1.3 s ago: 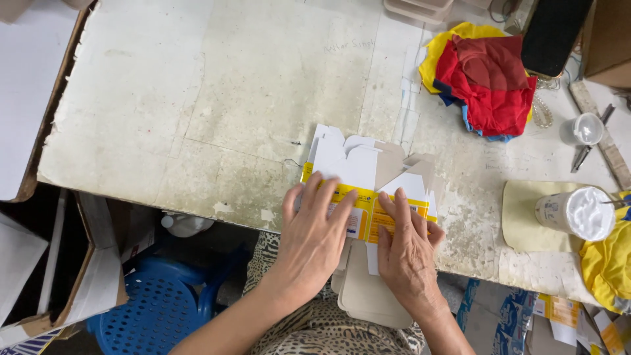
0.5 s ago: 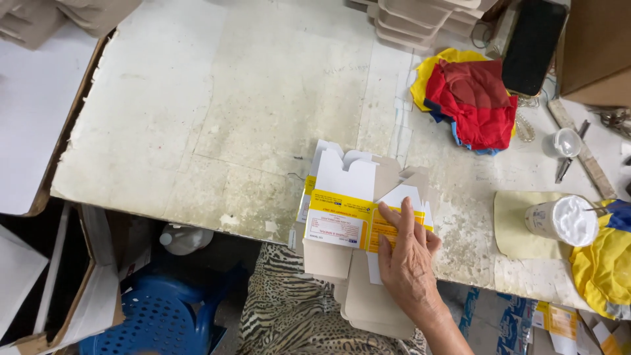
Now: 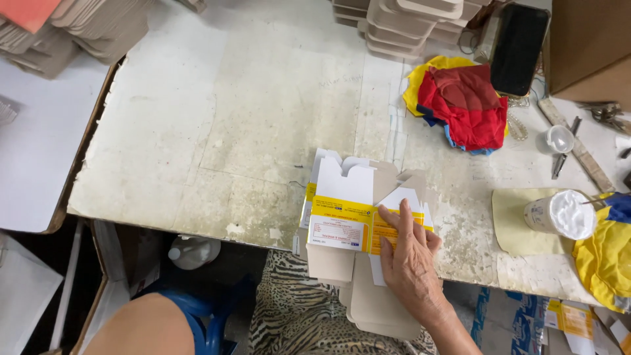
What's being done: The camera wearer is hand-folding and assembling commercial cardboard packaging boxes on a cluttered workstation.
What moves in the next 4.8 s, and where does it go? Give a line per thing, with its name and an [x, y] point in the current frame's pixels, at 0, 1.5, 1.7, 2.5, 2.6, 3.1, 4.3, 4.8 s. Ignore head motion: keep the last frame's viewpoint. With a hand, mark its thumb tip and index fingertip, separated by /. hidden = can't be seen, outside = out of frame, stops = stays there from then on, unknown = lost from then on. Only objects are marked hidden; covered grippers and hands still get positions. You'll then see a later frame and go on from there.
red and yellow cloth pad: [458, 104] [458, 104] [458, 104] [458, 104] [458, 104] [465, 107] [236, 103] [236, 103]
right hand: [387, 243]/[405, 202] [387, 243]/[409, 202] [386, 244]/[409, 203] [387, 242]/[417, 206] [387, 242]/[419, 207] [386, 241]/[425, 208] [385, 237]/[416, 196] [419, 8]/outside

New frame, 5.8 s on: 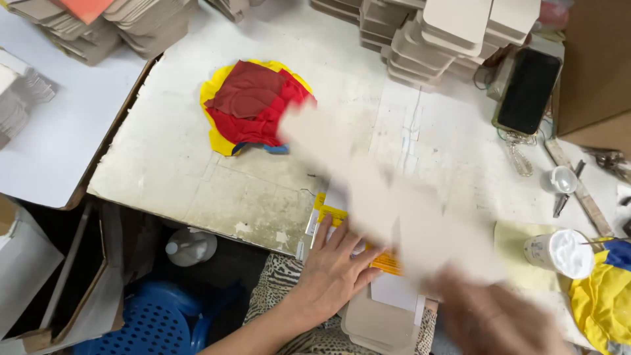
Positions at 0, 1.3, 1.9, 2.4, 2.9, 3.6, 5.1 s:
yellow and white flat carton: [389, 202] [390, 255] stops
left hand: [377, 276]/[379, 242] [350, 261]/[360, 225] [358, 262]/[363, 222] [361, 264]/[362, 224] [364, 265]/[360, 222] [363, 265]/[359, 222] [360, 263]/[358, 220]
right hand: [445, 301]/[449, 254] [406, 255]/[452, 223] [375, 269]/[419, 217] [376, 272]/[422, 221] [406, 257]/[393, 233] [417, 279]/[391, 262] [431, 272]/[484, 232]

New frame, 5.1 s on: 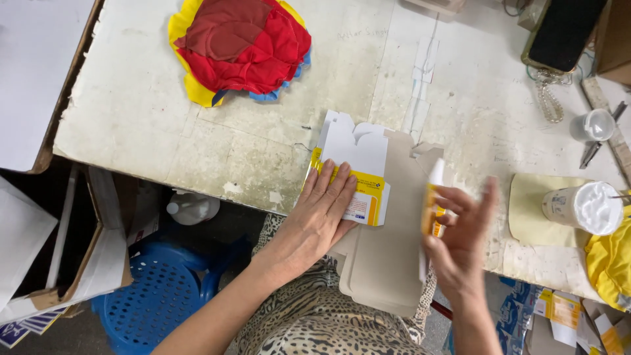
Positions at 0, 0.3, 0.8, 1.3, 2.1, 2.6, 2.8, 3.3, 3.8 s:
left hand: [354, 223]/[351, 177] [354, 222]/[351, 176] [356, 220]/[350, 173] [357, 220]/[349, 172] [362, 221]/[353, 168] [370, 234]/[379, 183] [369, 235]/[377, 197] stops
right hand: [432, 229]/[496, 184] [399, 213]/[438, 171] [392, 213]/[423, 176] [392, 214]/[422, 177] [392, 214]/[409, 178] [389, 219]/[389, 188] [401, 233]/[418, 170] outside outside

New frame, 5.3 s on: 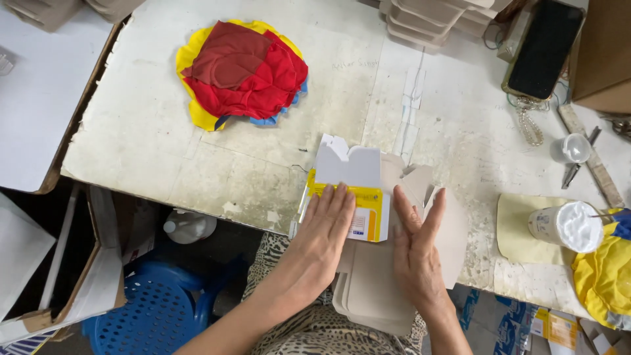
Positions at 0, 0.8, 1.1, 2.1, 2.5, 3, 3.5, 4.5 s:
left hand: [333, 236]/[344, 195] [350, 240]/[348, 195] [351, 240]/[349, 196] [353, 247]/[352, 201] stops
right hand: [397, 229]/[439, 193] [364, 245]/[414, 192] [367, 249]/[418, 193] [581, 265]/[579, 240] [403, 233]/[396, 211] [407, 238]/[389, 225] [403, 245]/[384, 226] [409, 257]/[381, 235]

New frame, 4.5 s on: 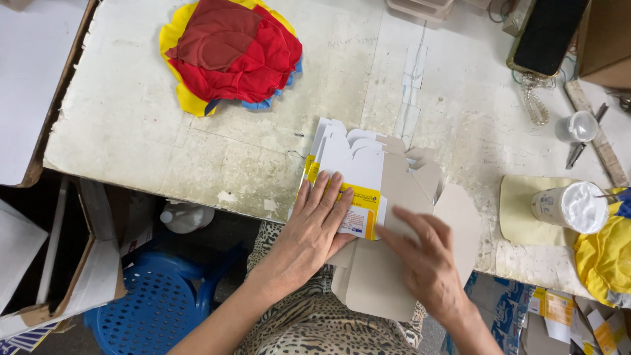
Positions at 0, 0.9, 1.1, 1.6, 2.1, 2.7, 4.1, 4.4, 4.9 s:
yellow and white flat carton: [381, 224] [378, 221] [374, 219] [374, 218] [373, 219] [371, 221] [369, 226] [372, 225] [374, 236]
yellow and white flat carton: hidden hidden hidden hidden hidden hidden hidden outside [374, 165]
left hand: [353, 240]/[347, 191] [351, 237]/[346, 189] [351, 235]/[346, 188] [351, 237]/[347, 187] [347, 223]/[347, 185] [354, 214]/[377, 195] [372, 244]/[375, 203] [374, 243]/[376, 199] [372, 232]/[374, 186]
right hand: [410, 249]/[381, 228] [411, 224]/[456, 181] [397, 219]/[432, 180] [393, 219]/[420, 182] [391, 218]/[409, 186] [395, 228]/[418, 209] outside outside [458, 274]/[459, 222]

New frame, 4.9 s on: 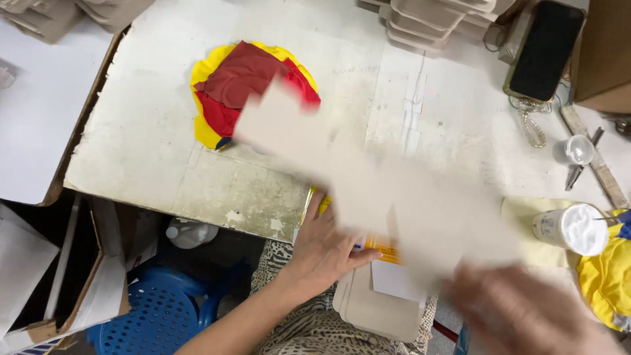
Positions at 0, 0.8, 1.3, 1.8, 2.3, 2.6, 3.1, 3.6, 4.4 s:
yellow and white flat carton: [380, 187] [360, 227] [380, 240] [381, 240] [380, 237] [378, 238] [389, 240] [387, 240] [381, 242]
left hand: [378, 252]/[380, 208] [301, 255]/[304, 224] [350, 253]/[352, 214] [354, 254]/[351, 210] [356, 253]/[351, 207] [354, 252]/[350, 207] [355, 256]/[355, 212] stops
right hand: [461, 296]/[461, 244] [377, 245]/[403, 207] [381, 250]/[432, 202] [369, 258]/[411, 205] [368, 254]/[409, 202] [368, 255]/[411, 204] [608, 293]/[627, 255] [606, 278]/[613, 245] [406, 261]/[387, 243]

